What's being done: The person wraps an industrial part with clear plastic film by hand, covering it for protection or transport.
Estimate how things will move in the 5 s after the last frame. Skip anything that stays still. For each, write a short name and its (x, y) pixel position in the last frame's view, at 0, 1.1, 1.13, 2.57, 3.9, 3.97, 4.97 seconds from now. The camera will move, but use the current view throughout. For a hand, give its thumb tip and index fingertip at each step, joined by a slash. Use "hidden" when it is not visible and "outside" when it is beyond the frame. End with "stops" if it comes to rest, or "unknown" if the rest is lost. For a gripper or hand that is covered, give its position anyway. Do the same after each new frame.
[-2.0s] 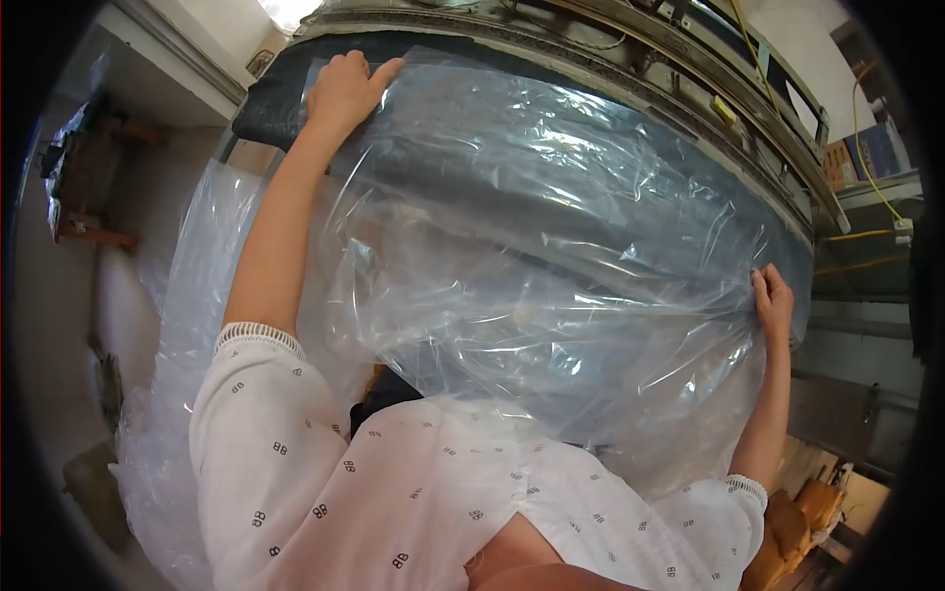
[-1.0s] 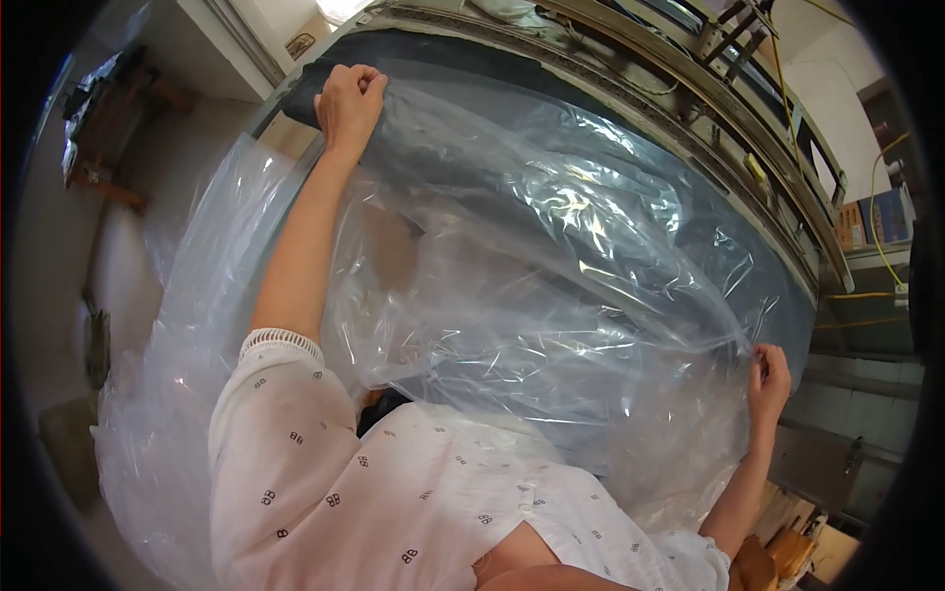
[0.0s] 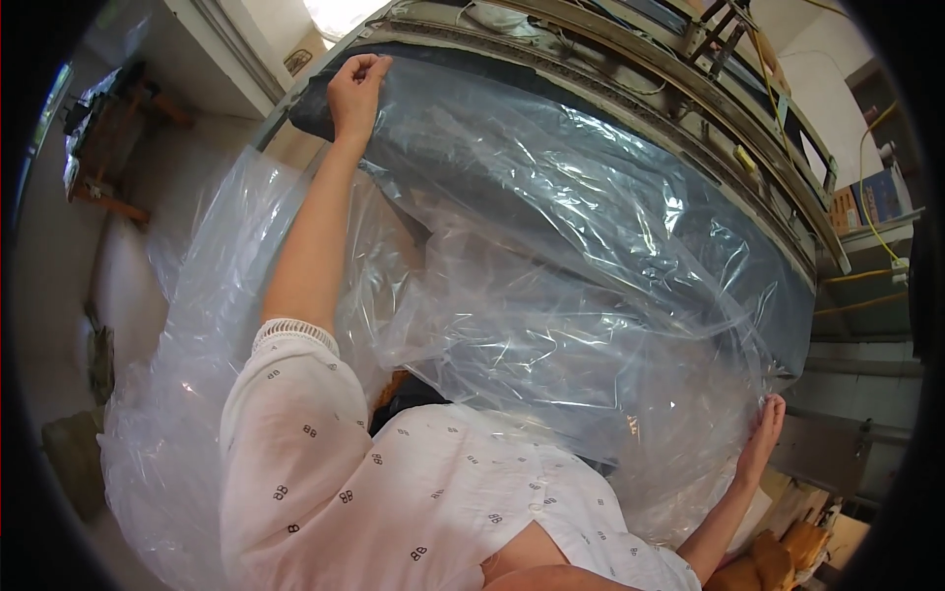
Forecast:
large clear plastic film bag: (554, 281) (619, 312) (620, 313) (595, 262) (642, 270) (637, 273) (627, 392)
left hand: (387, 60)/(383, 66) (288, 61)/(282, 60) (281, 62)/(276, 61) (393, 20)/(389, 24) (321, 11)/(315, 20) (294, 1)/(295, 8) (262, 64)/(274, 49)
right hand: (774, 402)/(769, 401) (798, 328)/(797, 325) (792, 321)/(791, 320) (813, 287)/(813, 286) (809, 287)/(809, 298) (803, 300)/(801, 309) (722, 358)/(720, 356)

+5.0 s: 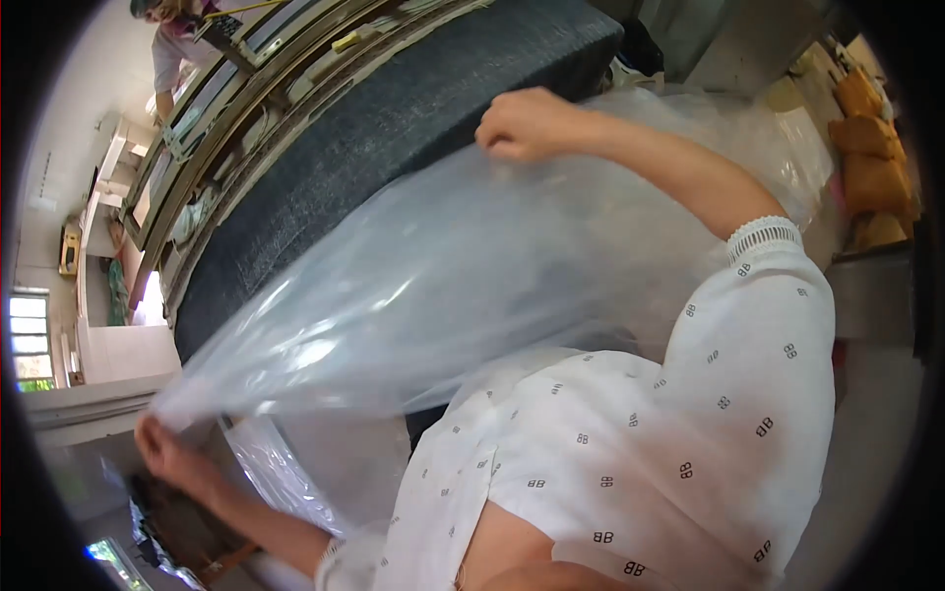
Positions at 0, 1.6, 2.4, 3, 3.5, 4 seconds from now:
large clear plastic film bag: (458, 281) (428, 229) (348, 305) (457, 292) (471, 214) (439, 251)
left hand: (151, 425)/(147, 413) (186, 354)/(188, 356) (187, 310)/(189, 316) (189, 314)/(186, 319) (186, 334)/(184, 341) (183, 342)/(180, 351)
right hand: (497, 143)/(497, 143) (557, 15)/outside (356, 359)/(293, 371) (816, 216)/(817, 197) (675, 48)/(669, 36) (631, 235)/(631, 224)

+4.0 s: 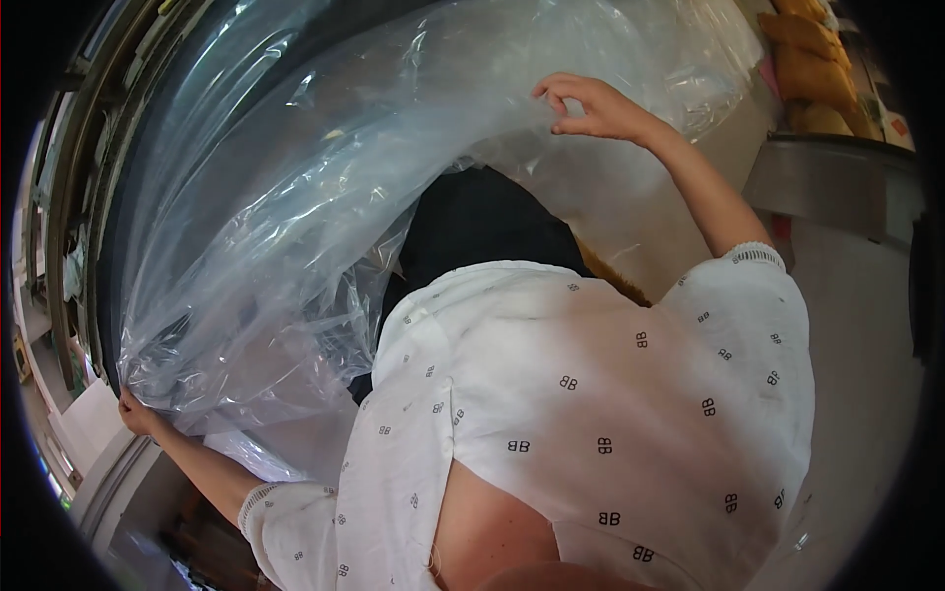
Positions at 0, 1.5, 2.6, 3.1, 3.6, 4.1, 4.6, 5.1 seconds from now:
large clear plastic film bag: (340, 177) (333, 152) (308, 137) (237, 151) (272, 123) (268, 117) (264, 123) (250, 142)
left hand: (121, 383)/(123, 393) (126, 387)/(129, 394) (160, 480)/(156, 473) (119, 469)/(116, 462) (101, 375)/(103, 371) (101, 377)/(106, 379) (103, 388)/(108, 385) (112, 451)/(105, 449)
right hand: (559, 121)/(557, 108) outside outside unknown

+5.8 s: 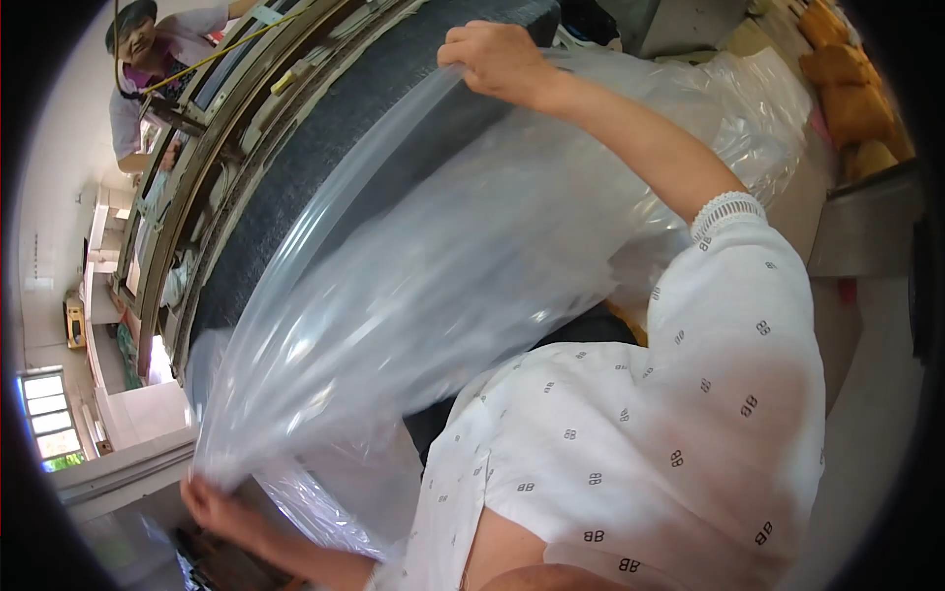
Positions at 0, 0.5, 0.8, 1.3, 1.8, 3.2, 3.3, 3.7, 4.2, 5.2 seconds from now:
large clear plastic film bag: (428, 273) (407, 340) (435, 300) (449, 241) (414, 230) (393, 274) (402, 260) (425, 238) (396, 231) (415, 252)
left hand: (195, 481)/(190, 473) (172, 492)/(169, 487) (216, 359)/(215, 362) (220, 425)/(222, 425) (206, 403)/(208, 402) (208, 350)/(205, 351) (208, 363)/(207, 363) (209, 385)/(207, 388) (208, 391)/(207, 392) (246, 531)/(242, 525)
right hand: (464, 63)/(454, 64) (677, 153)/(674, 149) (766, 87)/(773, 86) (506, 6)/outside outside (568, 120)/(555, 130) (543, 195)/(541, 202) (519, 76)/(510, 67) (462, 42)/(454, 30) (413, 66)/(416, 41)

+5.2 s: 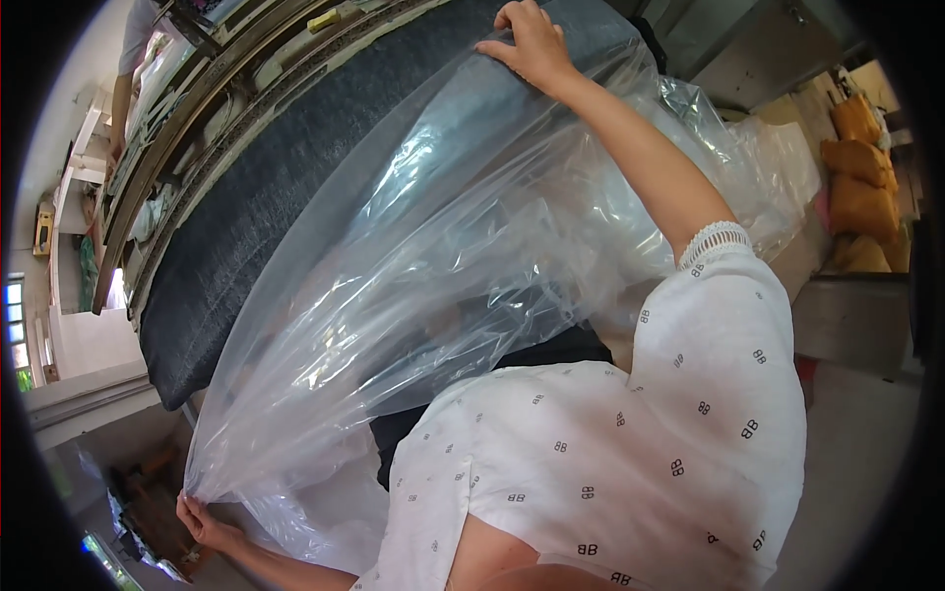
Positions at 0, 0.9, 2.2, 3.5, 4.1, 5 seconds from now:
large clear plastic film bag: (436, 251) (444, 256) (347, 203) (369, 271) (421, 291) (474, 213)
left hand: (186, 501)/(182, 494) (214, 496)/(211, 491) (138, 287)/(138, 292) (160, 526)/(160, 517) (203, 444)/(188, 436) (419, 100)/(415, 82)
right hand: (487, 47)/(500, 22) (495, 54)/(507, 30) outside (394, 95)/(408, 77) (379, 151)/(394, 121) (465, 150)/(435, 105)

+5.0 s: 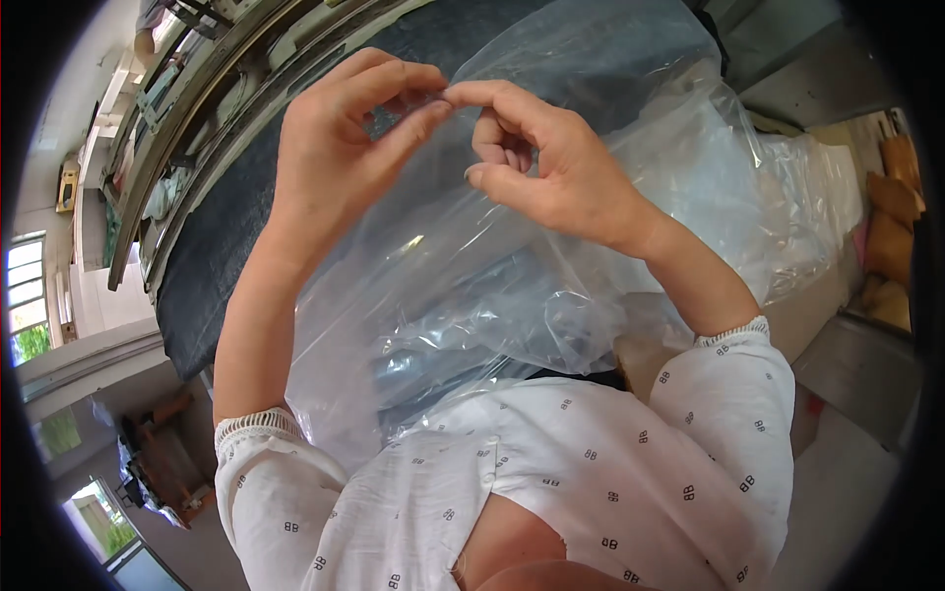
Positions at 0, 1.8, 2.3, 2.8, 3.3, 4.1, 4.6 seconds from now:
large clear plastic film bag: (495, 251) (332, 249) (292, 312) (319, 250) (470, 296) (466, 195) (474, 210)
left hand: (439, 111)/(436, 85) (161, 279)/(163, 276) (155, 307)/(158, 307) (156, 306)/(159, 299) (165, 267)/(166, 266) (166, 369)/(169, 370) (160, 348)/(163, 347)
right hand: (492, 174)/(459, 115) outside (378, 406)/(384, 397) (314, 111)/outside unknown

